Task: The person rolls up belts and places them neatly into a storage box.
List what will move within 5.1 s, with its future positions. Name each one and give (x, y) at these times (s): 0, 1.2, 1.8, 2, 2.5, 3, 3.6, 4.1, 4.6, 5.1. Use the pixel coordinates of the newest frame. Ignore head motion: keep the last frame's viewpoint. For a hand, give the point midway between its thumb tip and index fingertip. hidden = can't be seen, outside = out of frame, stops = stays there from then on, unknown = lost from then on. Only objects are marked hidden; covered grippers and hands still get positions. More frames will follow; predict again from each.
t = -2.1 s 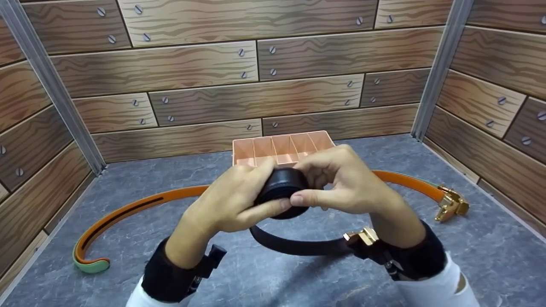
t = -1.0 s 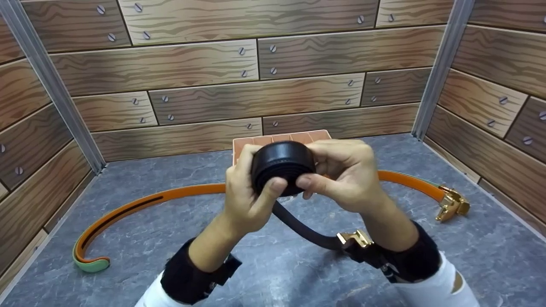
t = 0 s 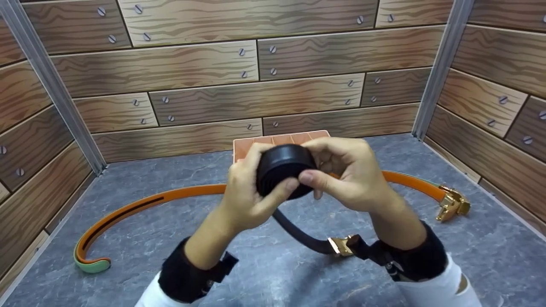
black belt with gold buckle: (285, 167) (283, 167) (284, 171) (284, 172) (284, 180) (282, 169) (289, 169) (291, 184) (291, 174) (288, 172)
left hand: (297, 171) (293, 175) (296, 181) (293, 180) (302, 185) (289, 179) (298, 185) (300, 191) (299, 182) (296, 182)
right hand: (303, 172) (301, 173) (300, 175) (303, 176) (301, 181) (301, 170) (304, 171) (302, 187) (306, 176) (307, 172)

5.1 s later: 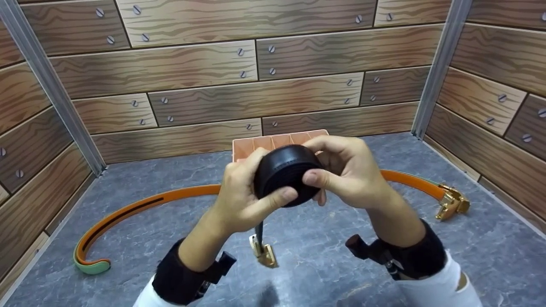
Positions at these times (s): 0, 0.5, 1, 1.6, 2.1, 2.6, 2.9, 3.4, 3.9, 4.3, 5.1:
black belt with gold buckle: (288, 172) (286, 174) (287, 171) (283, 172) (287, 177) (284, 172) (287, 181) (288, 162) (282, 159) (274, 159) (267, 160)
left hand: (295, 182) (290, 185) (296, 183) (294, 180) (300, 187) (293, 181) (298, 187) (303, 172) (293, 161) (282, 161) (278, 161)
right hand: (307, 172) (305, 175) (307, 171) (301, 177) (303, 177) (301, 174) (297, 183) (305, 164) (299, 163) (293, 171) (279, 184)

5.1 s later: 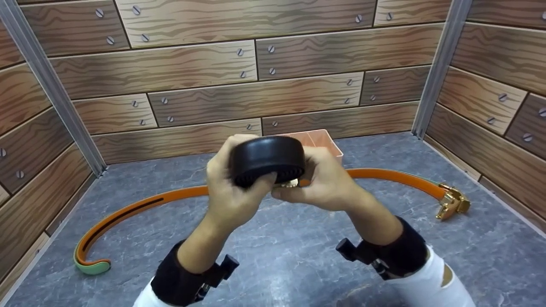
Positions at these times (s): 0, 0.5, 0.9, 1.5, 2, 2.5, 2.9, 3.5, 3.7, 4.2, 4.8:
black belt with gold buckle: (266, 160) (289, 188) (308, 200) (293, 145) (321, 134) (319, 140) (318, 140) (317, 139) (316, 139) (316, 140) (324, 147)
left hand: (277, 161) (294, 179) (301, 185) (275, 151) (257, 138) (255, 139) (253, 142) (254, 147) stops
right hand: (279, 185) (298, 163) (304, 172) (308, 137) (330, 129) (326, 135) (326, 138) (323, 142) (323, 144) (324, 145) (329, 145)

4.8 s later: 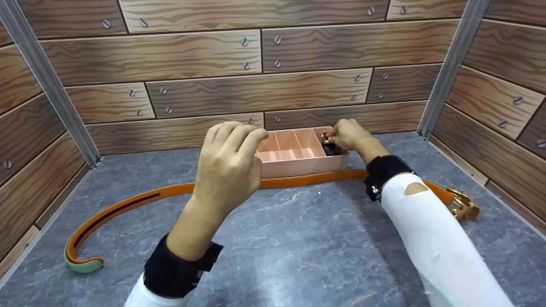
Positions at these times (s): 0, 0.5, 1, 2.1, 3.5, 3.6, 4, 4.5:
left hand: (264, 146) (266, 147) (269, 147) (277, 179) (300, 175) stops

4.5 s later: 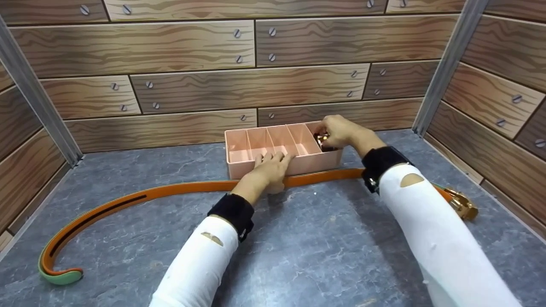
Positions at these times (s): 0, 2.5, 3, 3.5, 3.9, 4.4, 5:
orange belt with gold buckle: (293, 181) (278, 186) (281, 188) (286, 193) (296, 203) hidden hidden
left hand: (295, 175) (102, 269) unknown
right hand: (326, 145) (349, 160) (312, 191) (274, 220) (243, 232) (268, 203) (309, 168)

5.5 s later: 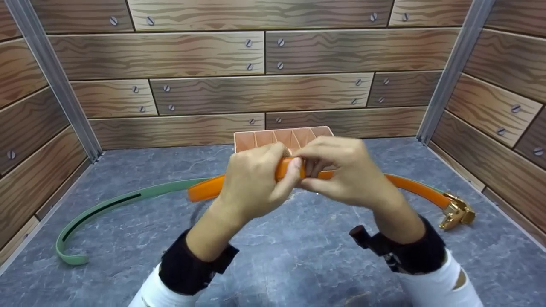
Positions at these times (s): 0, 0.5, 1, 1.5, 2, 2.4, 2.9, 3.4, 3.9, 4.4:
orange belt with gold buckle: (288, 169) (290, 168) (288, 174) (302, 174) (305, 170) (302, 174) (210, 195) (290, 185) (286, 181) (211, 198)
left hand: (298, 169) (312, 174) (301, 177) (306, 188) (307, 182) (308, 185) (296, 187) (313, 192) (307, 186) (297, 192)
right hand: (300, 176) (302, 175) (298, 173) (305, 183) (306, 180) (301, 190) (290, 194) stops

